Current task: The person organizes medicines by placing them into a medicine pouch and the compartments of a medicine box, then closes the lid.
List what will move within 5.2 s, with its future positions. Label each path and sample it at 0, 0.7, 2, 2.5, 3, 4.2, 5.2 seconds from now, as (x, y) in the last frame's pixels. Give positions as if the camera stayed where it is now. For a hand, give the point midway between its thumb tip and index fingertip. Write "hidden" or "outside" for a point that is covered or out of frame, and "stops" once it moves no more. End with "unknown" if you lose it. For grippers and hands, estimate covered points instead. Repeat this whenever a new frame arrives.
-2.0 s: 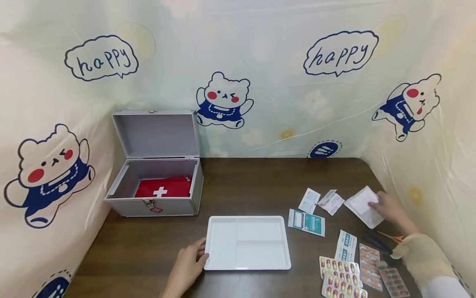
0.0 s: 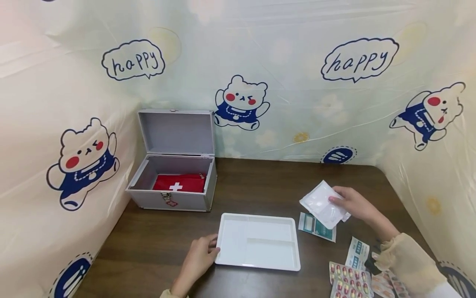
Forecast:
white gauze packet: (324, 204) (303, 214) (252, 226) (238, 230) (235, 233) (232, 237) (232, 237)
right hand: (321, 197) (295, 203) (246, 216) (232, 220) (230, 221) (250, 242) (311, 222)

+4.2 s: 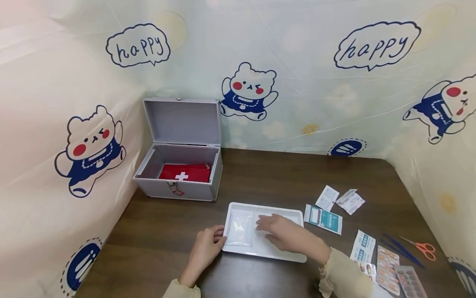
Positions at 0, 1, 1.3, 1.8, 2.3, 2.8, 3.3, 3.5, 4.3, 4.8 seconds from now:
teal and white packet: (324, 219) (322, 218) (324, 218) (324, 216) (313, 212) (293, 217) (279, 218) (273, 218) (255, 217) (245, 225)
right hand: (256, 234) (317, 215) (319, 216) (318, 214) (307, 206) (287, 212) (274, 215) (268, 215) (251, 218) (243, 220)

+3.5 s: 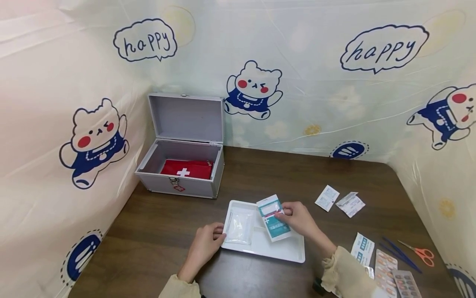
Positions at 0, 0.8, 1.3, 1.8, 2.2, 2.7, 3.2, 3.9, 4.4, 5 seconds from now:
teal and white packet: (274, 218) (256, 216) (246, 223) (241, 225) stops
right hand: (269, 215) (252, 216) (244, 219) (243, 216) (245, 219) (257, 220) (302, 204) (340, 196) (338, 198) (347, 205)

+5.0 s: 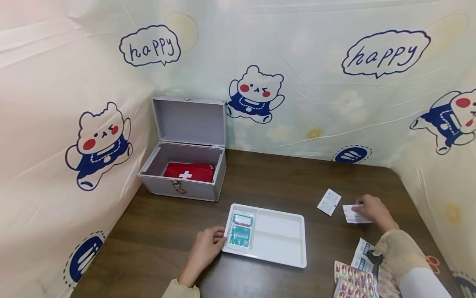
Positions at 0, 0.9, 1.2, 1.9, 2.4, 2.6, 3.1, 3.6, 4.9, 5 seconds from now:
creased white printed sachet strip: (356, 214) (353, 213) (349, 211) (339, 213) (326, 213) (322, 214) (309, 216) (297, 218) (260, 221) (258, 221)
right hand: (349, 209) (349, 209) (345, 210) (335, 209) (324, 211) (318, 211) (305, 215) (293, 215) (256, 217) (254, 217)

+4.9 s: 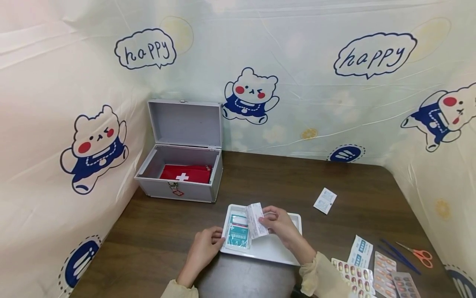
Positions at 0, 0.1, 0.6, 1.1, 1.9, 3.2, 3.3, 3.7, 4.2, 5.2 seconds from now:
creased white printed sachet strip: (257, 221) (255, 221) (245, 223) (242, 226) (239, 228) stops
small white wipe packet: (325, 200) (325, 200) (325, 200) (325, 200) (325, 200) (323, 200) (322, 201) (323, 200) (322, 200) (311, 198)
right hand: (253, 218) (251, 218) (241, 220) (236, 219) (245, 219) (319, 193) (320, 194) (321, 196) (320, 198) (305, 195)

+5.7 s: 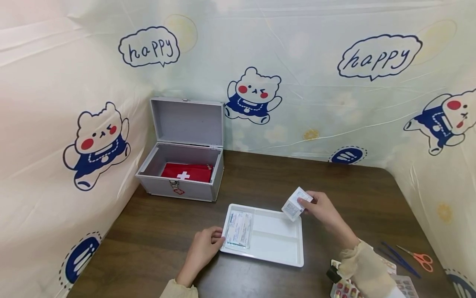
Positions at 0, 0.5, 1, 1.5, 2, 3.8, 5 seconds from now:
small white wipe packet: (297, 204) (278, 211) (255, 222) (242, 228) stops
white and blue adhesive bandage strip: (360, 254) (360, 254) (360, 254) (360, 254) (360, 254) (360, 249) (358, 232)
right hand: (291, 200) (271, 208) (248, 220) (234, 225) (233, 221) (355, 247) (352, 226)

